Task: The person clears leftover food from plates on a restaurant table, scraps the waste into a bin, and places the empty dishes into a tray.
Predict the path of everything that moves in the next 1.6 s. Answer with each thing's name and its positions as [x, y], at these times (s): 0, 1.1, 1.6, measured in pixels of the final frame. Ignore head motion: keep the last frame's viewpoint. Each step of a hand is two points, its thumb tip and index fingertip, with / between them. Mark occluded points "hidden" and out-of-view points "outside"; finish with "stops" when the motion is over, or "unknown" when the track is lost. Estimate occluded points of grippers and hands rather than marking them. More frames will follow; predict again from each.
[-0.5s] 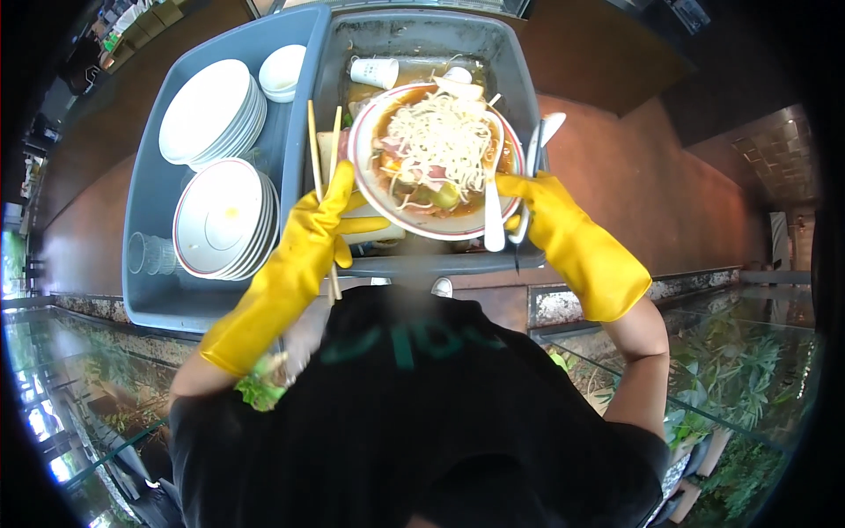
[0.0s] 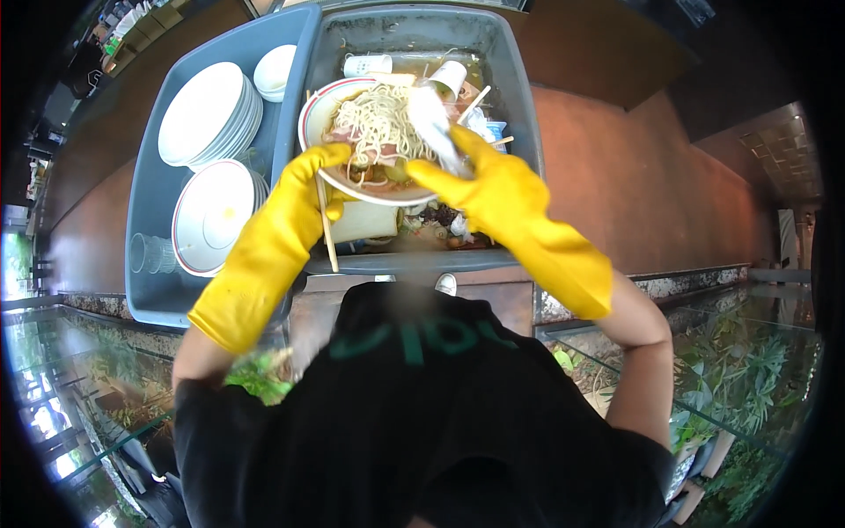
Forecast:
white bowl with red rim: [374, 140] [318, 162] [189, 158]
pair of wooden chopsticks: [321, 191] [239, 223] [171, 246]
white plastic spoon: [433, 127] [393, 148] [489, 104]
bunch of metal cutlery: [449, 145] [425, 182] [499, 121]
leftover noodles with meat: [376, 129] [424, 123] [424, 123]
left hand: [343, 148]/[354, 152] [281, 121]/[290, 151] [142, 186]/[171, 181]
right hand: [419, 172]/[455, 131] [445, 181]/[414, 144] [484, 138]/[476, 113]

